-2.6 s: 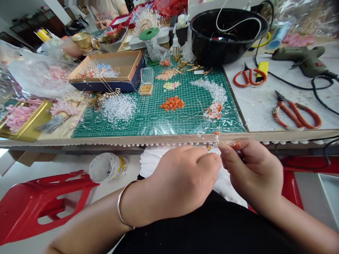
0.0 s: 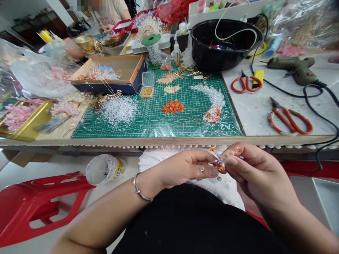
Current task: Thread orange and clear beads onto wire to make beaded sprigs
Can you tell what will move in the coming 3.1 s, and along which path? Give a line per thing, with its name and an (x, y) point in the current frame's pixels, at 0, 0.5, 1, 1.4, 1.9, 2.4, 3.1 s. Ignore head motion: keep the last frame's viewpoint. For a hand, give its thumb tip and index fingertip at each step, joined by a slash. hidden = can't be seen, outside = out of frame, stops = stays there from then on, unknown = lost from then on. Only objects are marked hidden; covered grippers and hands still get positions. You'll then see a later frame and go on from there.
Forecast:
orange and clear beaded sprig: (220, 162) (215, 164) (217, 162) (211, 160) (200, 148) (202, 157) (216, 171)
left hand: (228, 177)/(224, 176) (221, 167)/(212, 167) (221, 166)/(214, 168) (213, 164)/(207, 167) (196, 149)/(189, 161) (196, 157)/(189, 167) (211, 173)/(209, 179)
right hand: (226, 158)/(225, 166) (218, 166)/(216, 169) (216, 159)/(228, 173) (228, 162)/(220, 146) (211, 157)/(210, 162) (210, 157)/(212, 171) (204, 175)/(201, 162)

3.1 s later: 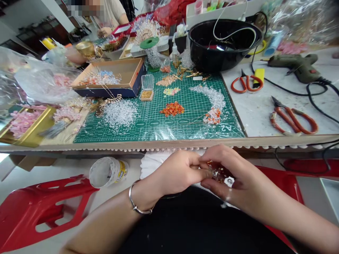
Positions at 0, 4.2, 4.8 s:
left hand: (213, 177)/(211, 183) (149, 97)/(149, 92) (152, 87)/(150, 85)

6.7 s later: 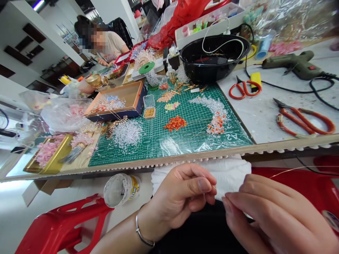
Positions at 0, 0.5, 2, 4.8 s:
thin gold wire: (221, 200) (219, 186) (217, 214) (239, 167)
red-handled pliers: (299, 119) (299, 119) (299, 119) (292, 122)
left hand: (214, 184)/(212, 187) (221, 190)/(226, 186) (240, 157)/(240, 165) (239, 162)/(236, 172)
right hand: (230, 204)/(227, 217) (224, 193)/(222, 203) outside (286, 124)/(288, 121)

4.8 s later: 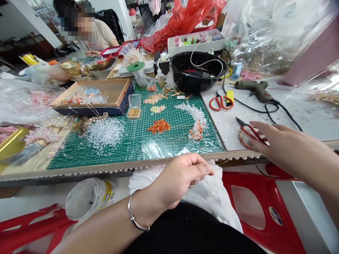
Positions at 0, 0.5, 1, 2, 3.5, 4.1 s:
thin gold wire: (212, 171) (216, 172) (211, 177) hidden (206, 200) (206, 201)
left hand: (212, 167)/(210, 176) (225, 173)/(221, 180) (208, 187)/(216, 166) (145, 127)/(148, 128) (199, 206)/(211, 197) (196, 203)/(212, 196)
right hand: (249, 136)/(250, 134) (220, 169)/(211, 168) (212, 179)/(212, 190) unknown

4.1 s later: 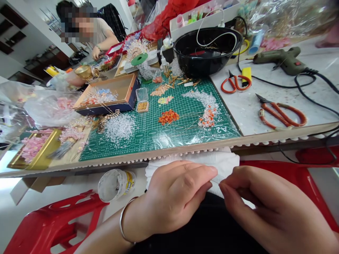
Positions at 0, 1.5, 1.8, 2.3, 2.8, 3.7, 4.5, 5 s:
thin gold wire: (217, 183) (217, 182) (215, 182) (214, 175) (215, 167) (215, 169) (223, 173) (215, 173)
orange bead: hidden hidden hidden (212, 171) (213, 163) (211, 165) (220, 174) hidden
left hand: (207, 185)/(223, 177) (209, 187)/(223, 178) (211, 185)/(218, 184) (217, 176)/(206, 174) (216, 167)/(210, 164) (214, 169)/(204, 161) (219, 174)/(217, 176) (211, 169)/(209, 173)
right hand: (222, 186)/(226, 198) (226, 183)/(225, 197) (225, 181)/(231, 200) (225, 172)/(223, 189) (226, 166)/(222, 181) (223, 170)/(223, 183) (230, 176)/(213, 168) (226, 178)/(221, 180)

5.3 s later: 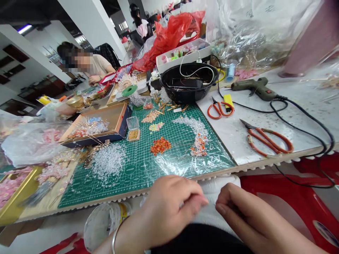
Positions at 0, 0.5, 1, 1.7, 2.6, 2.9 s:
left hand: (200, 191)/(200, 196) (189, 142)/(188, 147) (187, 139)/(187, 145) (210, 200)/(212, 198) (172, 122)/(173, 125) (174, 123)/(175, 126)
right hand: (217, 204)/(225, 220) (210, 206)/(210, 216) (208, 204)/(213, 215) (216, 196)/(226, 211) (244, 165)/(255, 180) (242, 169)/(256, 184)

